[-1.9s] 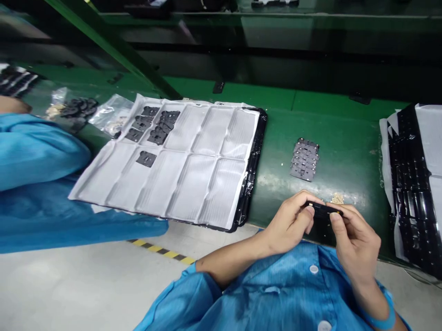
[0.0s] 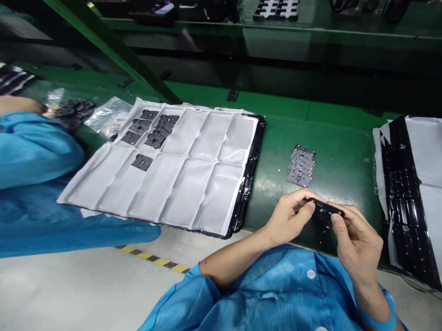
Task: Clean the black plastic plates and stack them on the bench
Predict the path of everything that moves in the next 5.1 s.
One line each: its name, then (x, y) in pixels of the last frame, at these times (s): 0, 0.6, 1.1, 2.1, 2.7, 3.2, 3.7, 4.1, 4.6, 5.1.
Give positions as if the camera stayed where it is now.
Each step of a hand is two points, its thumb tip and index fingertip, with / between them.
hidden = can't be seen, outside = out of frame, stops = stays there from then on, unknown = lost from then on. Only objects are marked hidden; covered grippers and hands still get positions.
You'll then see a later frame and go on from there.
black plastic plate: (325, 210) (325, 210) (322, 216) (319, 215) (319, 221) (320, 209) (336, 222) (378, 252) outside outside
black plastic plate: (299, 179) (299, 179) (299, 179) (299, 179) (299, 179) (301, 172) (349, 196) (416, 237) outside outside
black plastic plate: (300, 172) (300, 172) (300, 172) (300, 172) (300, 172) (301, 172) (350, 196) (409, 237) outside outside
black plastic plate: (302, 166) (302, 166) (302, 166) (302, 166) (302, 166) (301, 172) (349, 195) (407, 236) outside outside
left hand: (319, 204)/(325, 208) (317, 203)/(324, 207) (317, 204)/(318, 213) (316, 212)/(312, 212) (304, 192)/(302, 184) (297, 176)/(300, 169) (340, 199)/(348, 193) (440, 236)/(403, 220) outside outside
right hand: (333, 216)/(327, 209) (332, 216)/(324, 209) (332, 219)/(325, 213) (327, 211)/(322, 220) (324, 222)/(319, 223) (327, 207)/(323, 210) (340, 216)/(334, 218) (387, 252)/(377, 255) outside outside

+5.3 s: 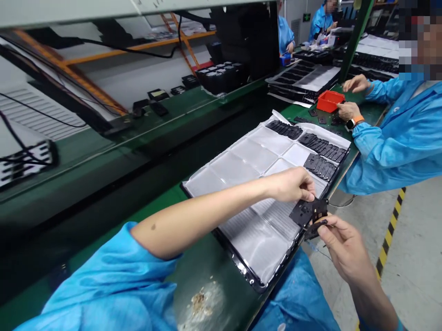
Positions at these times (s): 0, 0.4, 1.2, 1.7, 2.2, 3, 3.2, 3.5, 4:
black plastic plate: (315, 230) (319, 230) (323, 221) (319, 221) (320, 214) (319, 209) (328, 208) (324, 209) (329, 214)
black plastic plate: (303, 211) (304, 164) (313, 158) (313, 158) (313, 158) (313, 158) (313, 158) (313, 158) hidden
black plastic plate: (319, 210) (321, 211) (327, 203) (303, 155) (304, 156) (306, 158) (306, 158) (306, 158) hidden
black plastic plate: (319, 210) (323, 211) (330, 204) (327, 207) (328, 200) (302, 145) (295, 149) (284, 170) (284, 170)
black plastic plate: (319, 210) (323, 211) (330, 205) (327, 207) (328, 200) (320, 206) (329, 206) (325, 206) (329, 212)
left hand: (313, 202)/(310, 202) (308, 157)/(306, 156) (330, 185)/(317, 185) (307, 152)/(299, 149) (322, 165)/(313, 164) (303, 139)/(300, 137) (298, 148)/(296, 143) (294, 158)/(290, 155) (296, 156)/(297, 152)
right hand: (318, 229)/(315, 228) (323, 228)/(319, 231) (327, 220)/(323, 223) (323, 219)/(318, 220) (323, 212)/(318, 213) (323, 206)/(322, 208) (330, 206)/(327, 204) (327, 205)/(323, 204) (331, 207)/(325, 208)

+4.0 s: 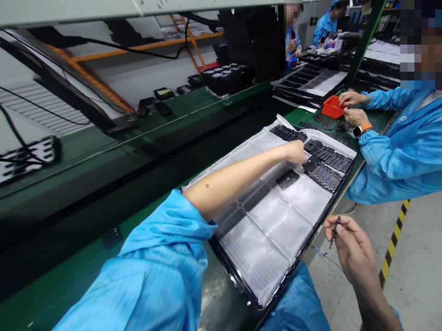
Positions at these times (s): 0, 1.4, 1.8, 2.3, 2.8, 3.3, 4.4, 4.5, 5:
black plastic plate: (334, 232) (285, 288) (270, 284) (267, 298) outside outside (256, 324) (280, 301) (318, 277)
black plastic plate: (335, 229) (264, 251) (261, 247) (253, 252) (210, 295) (224, 291) (238, 275) (263, 257) (309, 239)
left hand: (300, 165)/(301, 162) (242, 288)/(252, 263) (255, 265)/(249, 258) (215, 275)/(231, 273) outside/(195, 321) (205, 328)/(198, 327) (214, 271)/(215, 277) (195, 196)/(199, 193) (201, 178)/(208, 174)
right hand: (337, 224)/(330, 224) (272, 257)/(275, 283) (266, 257)/(271, 277) (253, 268)/(266, 290) (221, 299)/(240, 327) (235, 298)/(249, 324) (238, 291)/(256, 324) (262, 272)/(275, 301) (309, 253)/(310, 272)

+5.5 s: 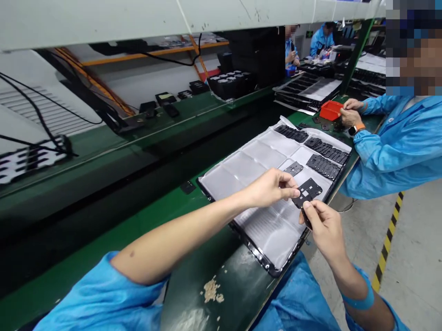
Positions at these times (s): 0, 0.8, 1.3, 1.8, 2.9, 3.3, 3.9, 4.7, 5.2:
black plastic plate: (307, 219) (325, 193) (326, 205) (330, 208) (328, 183) (308, 150) hidden hidden hidden
black plastic plate: (307, 192) (319, 160) (305, 156) (312, 159) hidden hidden hidden hidden hidden
black plastic plate: hidden hidden hidden hidden hidden hidden hidden (149, 289) (161, 288)
left hand: (302, 194)/(297, 197) (314, 162)/(312, 162) (307, 160)/(305, 155) (293, 175)/(291, 169) (325, 186)/(319, 184) (304, 153)/(303, 151) unknown
right hand: (303, 201)/(301, 219) (320, 178)/(316, 186) (321, 189)/(315, 198) (326, 192)/(319, 200) (334, 176)/(330, 181) (328, 180)/(325, 185) (326, 189)/(323, 194) (250, 315)/(245, 323) (186, 307)/(179, 303)

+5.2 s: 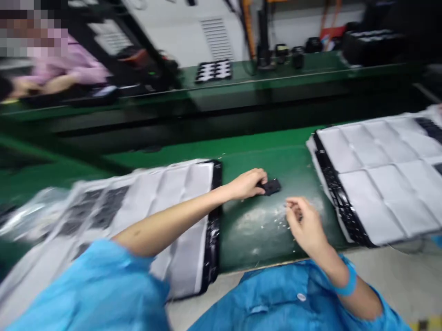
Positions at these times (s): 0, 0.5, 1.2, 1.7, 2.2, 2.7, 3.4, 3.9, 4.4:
black plastic plate: (271, 187) (294, 182) outside outside outside outside hidden hidden hidden
black plastic plate: hidden hidden hidden hidden hidden (269, 186) (268, 194) (257, 193) (259, 179)
left hand: (263, 192)/(264, 187) (292, 185)/(286, 184) outside (431, 160)/(439, 155) (408, 144)/(404, 141) (295, 173)/(296, 152) (271, 200)/(274, 184) (261, 197)/(263, 186) (261, 182)/(263, 184)
right hand: (288, 209)/(284, 203) (301, 187)/(295, 189) (394, 230)/(387, 222) (393, 229)/(389, 223) (389, 234)/(379, 231) (345, 249)/(344, 265) (289, 245)/(288, 256) (281, 197)/(277, 185) (277, 197)/(271, 198)

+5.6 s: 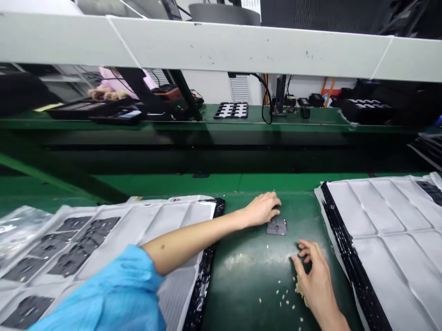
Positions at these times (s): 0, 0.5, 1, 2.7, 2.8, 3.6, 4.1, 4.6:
black plastic plate: hidden hidden (287, 184) (302, 297) (301, 298) (295, 300) (299, 307) (308, 298)
left hand: (278, 210)/(281, 206) (304, 172)/(301, 164) (287, 180)/(283, 181) (303, 299)/(292, 290) (303, 299)/(292, 290) (293, 315)/(283, 273) (307, 313)/(300, 316) (311, 304)/(306, 320)
right hand: (297, 253)/(296, 243) (298, 267)/(292, 265) (329, 291)/(330, 264) (306, 294)/(296, 285) (307, 292)/(296, 287) (304, 307)/(302, 285) (317, 302)/(308, 315) (329, 300)/(319, 311)

